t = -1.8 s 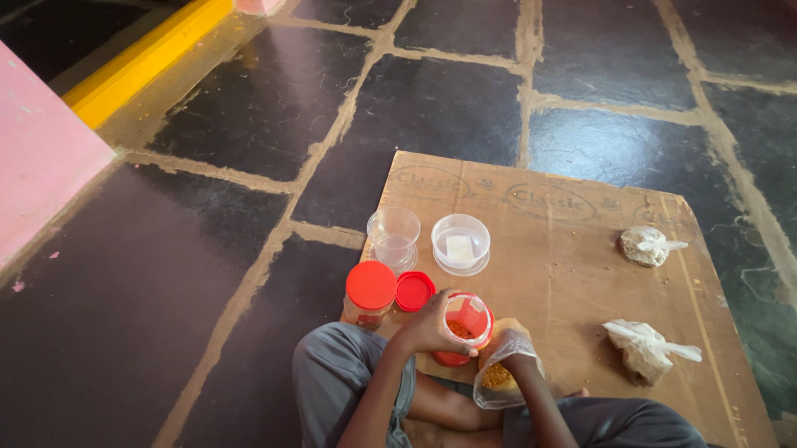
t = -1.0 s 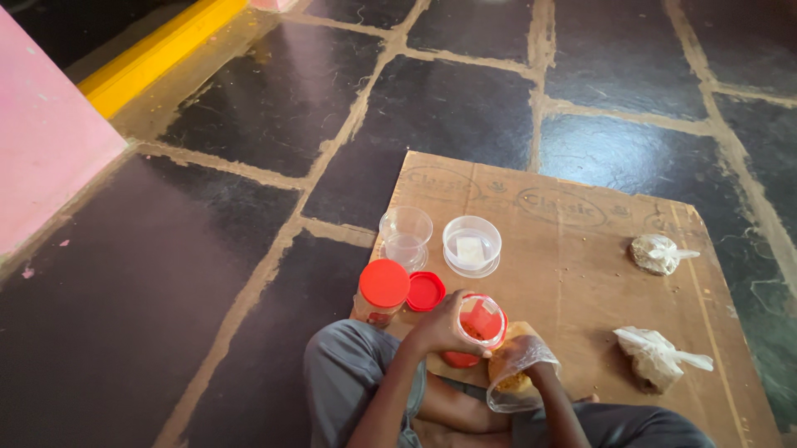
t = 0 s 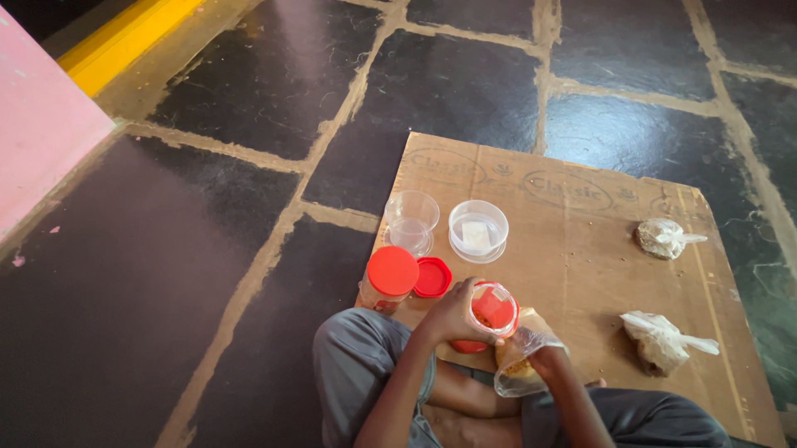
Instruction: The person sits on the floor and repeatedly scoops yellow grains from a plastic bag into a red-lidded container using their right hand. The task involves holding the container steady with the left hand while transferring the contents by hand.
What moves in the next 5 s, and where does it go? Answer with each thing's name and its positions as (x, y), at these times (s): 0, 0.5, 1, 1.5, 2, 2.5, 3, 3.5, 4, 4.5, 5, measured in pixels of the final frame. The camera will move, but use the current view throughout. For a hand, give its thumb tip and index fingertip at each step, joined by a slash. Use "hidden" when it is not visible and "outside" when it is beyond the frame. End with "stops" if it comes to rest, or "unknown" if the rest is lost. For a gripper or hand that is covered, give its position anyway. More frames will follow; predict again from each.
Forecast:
left hand: (497, 346)/(476, 277) (497, 344)/(476, 276) (495, 344)/(479, 278) (494, 344)/(477, 279) (495, 344)/(476, 279) (501, 340)/(479, 274) (502, 344)/(479, 283) (506, 347)/(484, 283) (506, 345)/(494, 279) (508, 345)/(478, 274) (539, 398)/(504, 366)
right hand: (526, 317)/(515, 309) (520, 316)/(510, 312) (526, 323)/(518, 320) (526, 325)/(517, 321) (534, 350)/(526, 350) (561, 330)/(545, 330) (499, 311)/(495, 305) (487, 312)/(487, 309) (490, 309)/(485, 300) (487, 312)/(485, 301) (488, 317)/(486, 304)

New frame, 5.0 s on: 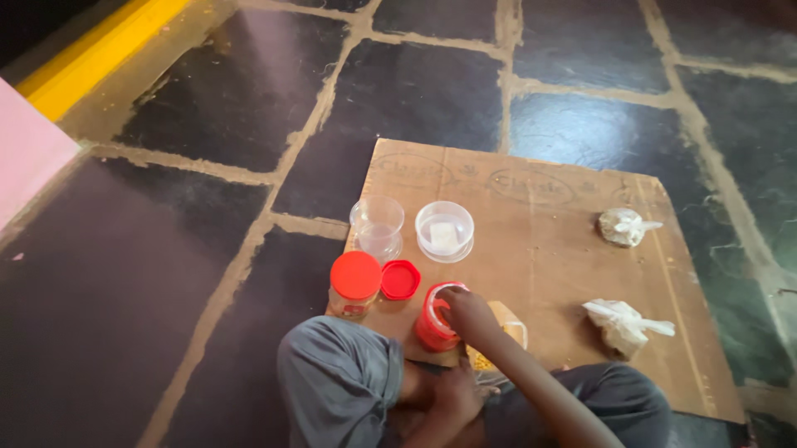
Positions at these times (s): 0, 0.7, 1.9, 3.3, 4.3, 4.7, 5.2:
clear plastic bag of yellow grains: (497, 340) (522, 343) (501, 335) (505, 351) stops
left hand: (497, 389)/(464, 361) (500, 365)/(498, 379) (493, 361)/(488, 378) (502, 372)/(496, 389) (497, 371)/(493, 388) (493, 361)/(486, 384) (488, 358)/(483, 374)
right hand: (440, 313)/(438, 300) (442, 308)/(440, 298) (474, 337)/(482, 329) (476, 350)/(478, 347) (482, 353)/(486, 349) (482, 358)/(487, 353) (489, 347)/(488, 351)

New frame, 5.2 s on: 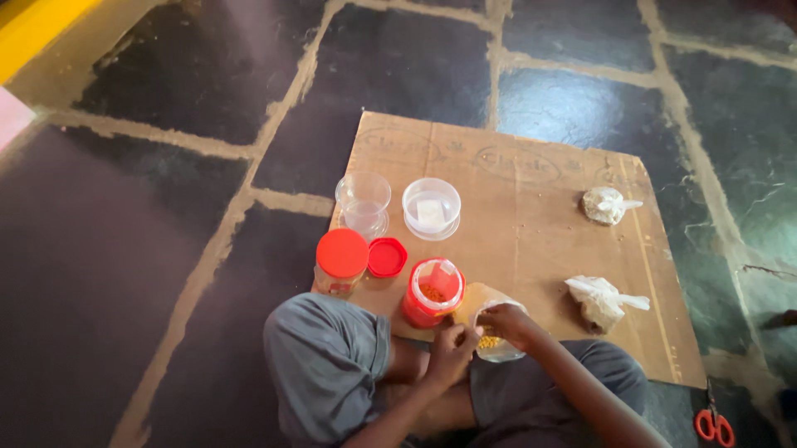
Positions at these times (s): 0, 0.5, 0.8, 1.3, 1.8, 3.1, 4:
left hand: (480, 329)/(474, 345) (493, 351)/(491, 326) (490, 349)/(476, 318) (460, 309)/(406, 263) (464, 302)/(423, 259) stops
right hand: (479, 318)/(478, 322) (491, 313)/(487, 315) (505, 311)/(496, 312) (448, 273)/(444, 275) (436, 276)/(436, 270) (432, 283)/(434, 276) (492, 320)/(488, 315)

